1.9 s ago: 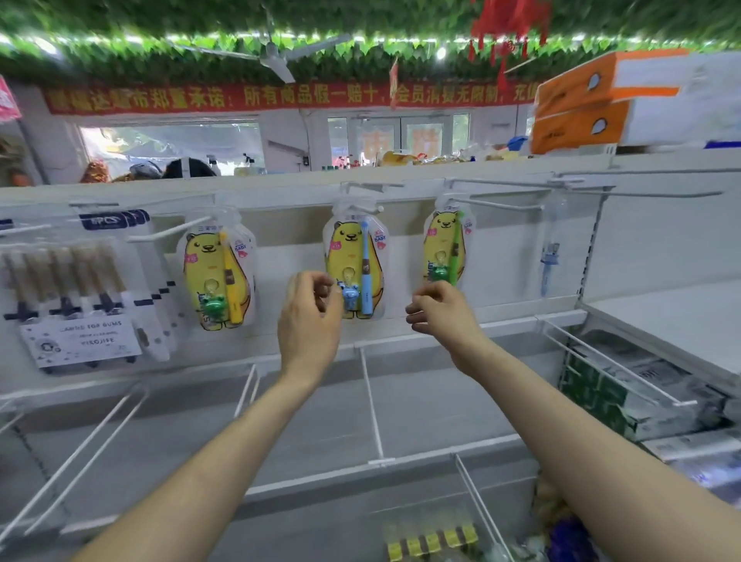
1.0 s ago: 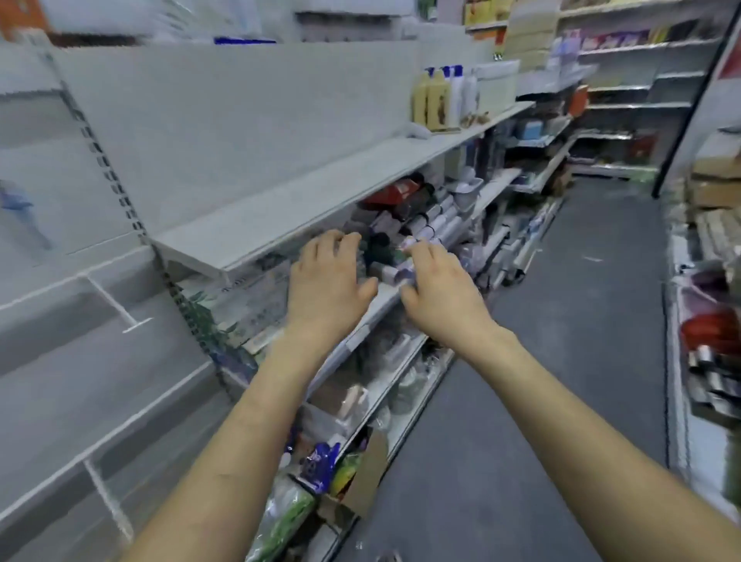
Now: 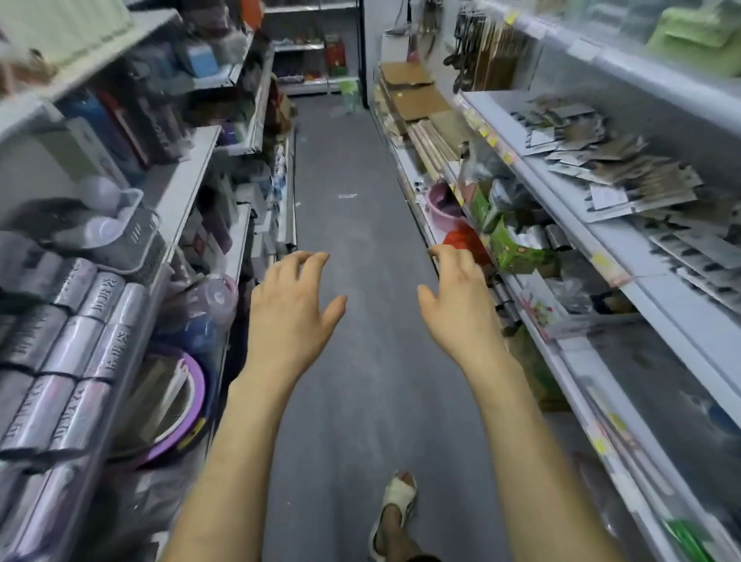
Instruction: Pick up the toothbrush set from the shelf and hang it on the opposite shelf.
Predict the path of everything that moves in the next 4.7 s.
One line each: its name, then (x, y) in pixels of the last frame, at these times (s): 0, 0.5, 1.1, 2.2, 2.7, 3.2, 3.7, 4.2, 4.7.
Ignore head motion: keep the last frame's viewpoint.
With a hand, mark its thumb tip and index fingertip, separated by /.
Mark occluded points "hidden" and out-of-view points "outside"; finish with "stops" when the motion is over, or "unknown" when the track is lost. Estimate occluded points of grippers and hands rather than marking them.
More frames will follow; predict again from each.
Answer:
six-piece toothbrush pack: (631, 191) (631, 191) (631, 191) (631, 191) (631, 191) (549, 127) (548, 127) (549, 127) (531, 118)
six-piece toothbrush pack: hidden (554, 110) (554, 110) (554, 110) (554, 110) (554, 110) (554, 110) (551, 107) (509, 102)
left hand: (342, 296)/(323, 256) (354, 167)/(337, 143) (379, 109)/(376, 94) (458, 89)/(467, 90) (477, 114)/(487, 108) (487, 120)/(497, 114) (523, 114)/(526, 115) (532, 109)/(530, 106) (491, 90)/(493, 88)
right hand: (428, 288)/(433, 252) (398, 177)/(402, 153) (413, 113)/(422, 98) (475, 102)/(491, 96) (517, 126)/(537, 131) (537, 136)/(553, 144) (542, 140)/(546, 134) (543, 136)/(549, 134) (516, 132)/(526, 126)

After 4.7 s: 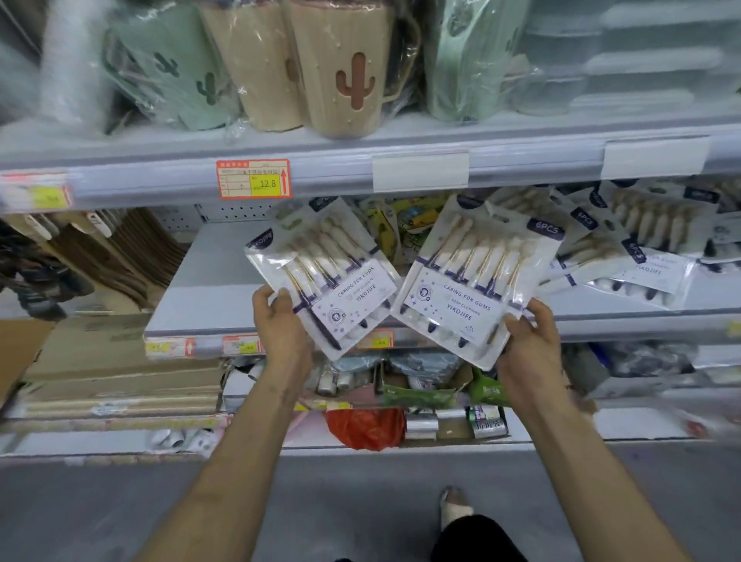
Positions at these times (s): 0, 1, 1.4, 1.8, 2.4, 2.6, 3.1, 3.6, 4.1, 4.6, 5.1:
six-piece toothbrush pack: (477, 280) outside outside outside hidden hidden hidden hidden hidden hidden hidden
six-piece toothbrush pack: (324, 276) (680, 365) outside outside outside outside hidden hidden hidden hidden hidden
left hand: (285, 293)/(286, 288) (661, 352)/(657, 315) outside outside outside outside unknown
right hand: (504, 320)/(511, 301) outside outside outside unknown

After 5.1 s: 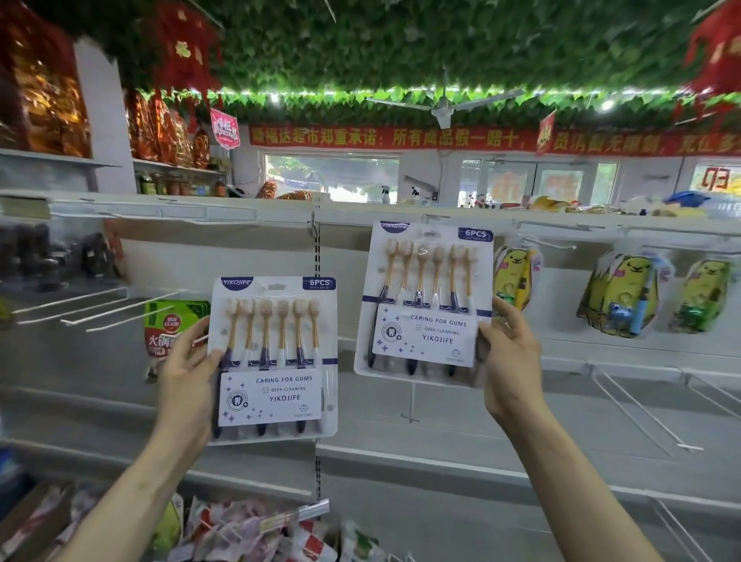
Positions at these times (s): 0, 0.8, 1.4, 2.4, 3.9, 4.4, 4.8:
six-piece toothbrush pack: (425, 301) (427, 282) (456, 271) hidden hidden hidden hidden
six-piece toothbrush pack: (273, 359) (286, 344) (379, 312) (428, 304) (426, 280) stops
left hand: (221, 348)/(214, 315) (234, 339)/(229, 303) (332, 301)/(325, 272) (374, 285)/(374, 266) (391, 297)/(394, 273) (389, 299)/(390, 268) (388, 310)/(373, 277)
right hand: (483, 322)/(486, 298) (473, 314)/(476, 313) (445, 296)/(437, 301) (496, 283)/(488, 286) (472, 298)/(455, 276) (475, 299)/(459, 283) (479, 312)/(478, 288)

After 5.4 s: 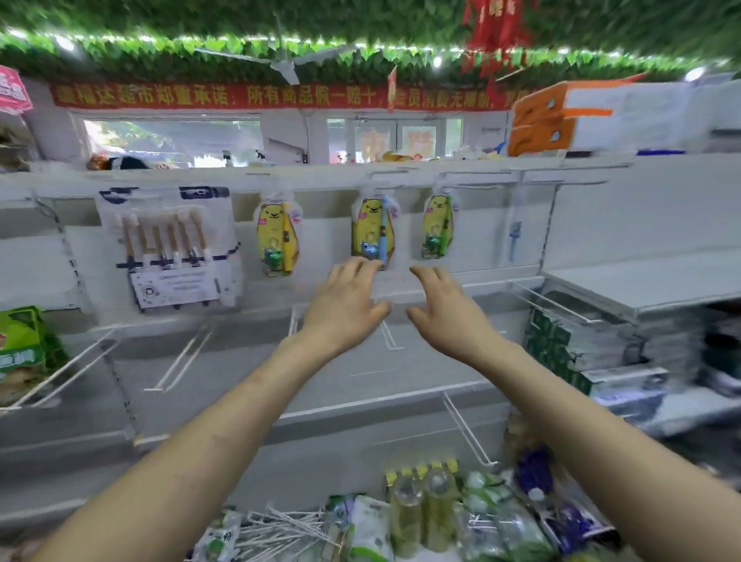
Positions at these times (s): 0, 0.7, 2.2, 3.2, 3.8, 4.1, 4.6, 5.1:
left hand: (385, 300)/(376, 261) outside outside outside unknown
right hand: (412, 306)/(415, 267) outside outside unknown

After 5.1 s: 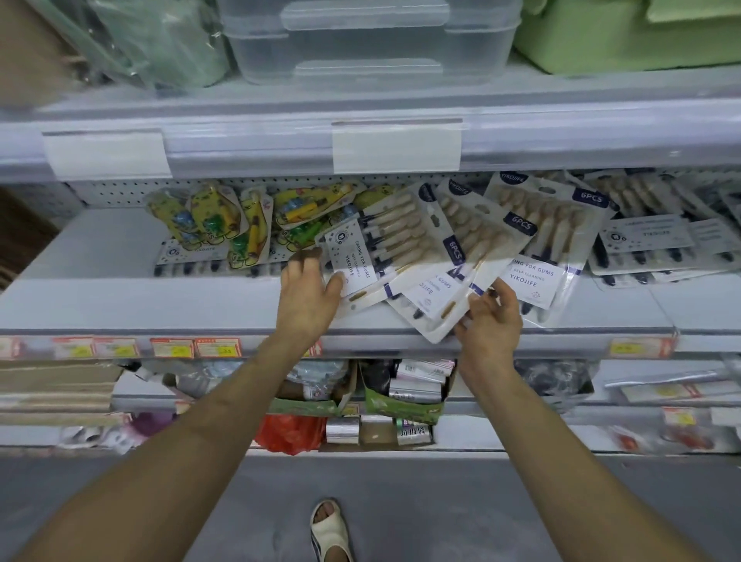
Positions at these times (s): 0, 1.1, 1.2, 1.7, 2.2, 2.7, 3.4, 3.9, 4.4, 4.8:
six-piece toothbrush pack: (463, 261) (468, 263) (468, 264) (508, 260) (683, 315) outside outside hidden hidden hidden
six-piece toothbrush pack: (388, 241) (371, 244) (369, 243) (368, 242) (489, 278) outside outside outside hidden hidden
left hand: (337, 274)/(319, 258) (350, 219)/(347, 210) (340, 215)/(340, 212) (320, 212)/(323, 214) (435, 281)/(444, 279) outside outside outside unknown
right hand: (471, 300)/(484, 280) (490, 301)/(498, 279) (492, 301)/(500, 277) (528, 306)/(544, 282) outside outside unknown

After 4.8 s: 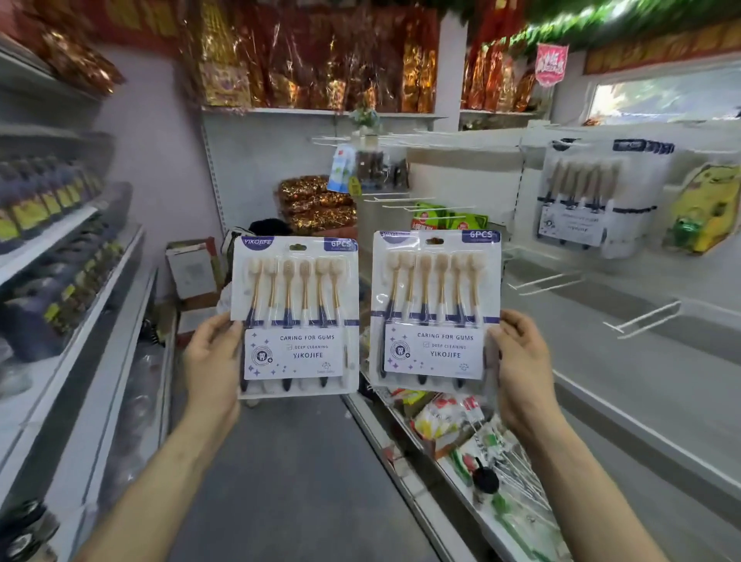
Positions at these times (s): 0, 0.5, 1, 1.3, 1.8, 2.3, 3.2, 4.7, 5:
six-piece toothbrush pack: (434, 311) (455, 233) (496, 226) (518, 210) (536, 198) (549, 200) hidden hidden hidden
six-piece toothbrush pack: (295, 316) (370, 229) (429, 207) (444, 195) (448, 189) (459, 180) (509, 199) (523, 179) (523, 179)
left hand: (240, 326)/(239, 312) (335, 232)/(336, 225) (406, 208)/(408, 200) (421, 195)/(422, 190) (425, 190)/(425, 183) (435, 180)/(436, 175) (479, 202)/(483, 198) (513, 215)/(515, 208) (561, 282)/(577, 251)
right hand: (494, 333)/(490, 316) (493, 248)/(492, 238) (519, 243)/(520, 232) (544, 227)/(546, 217) (564, 215)/(572, 205) (578, 220)/(591, 206) (564, 200)/(561, 196) (603, 237)/(614, 230) (598, 289)/(624, 278)

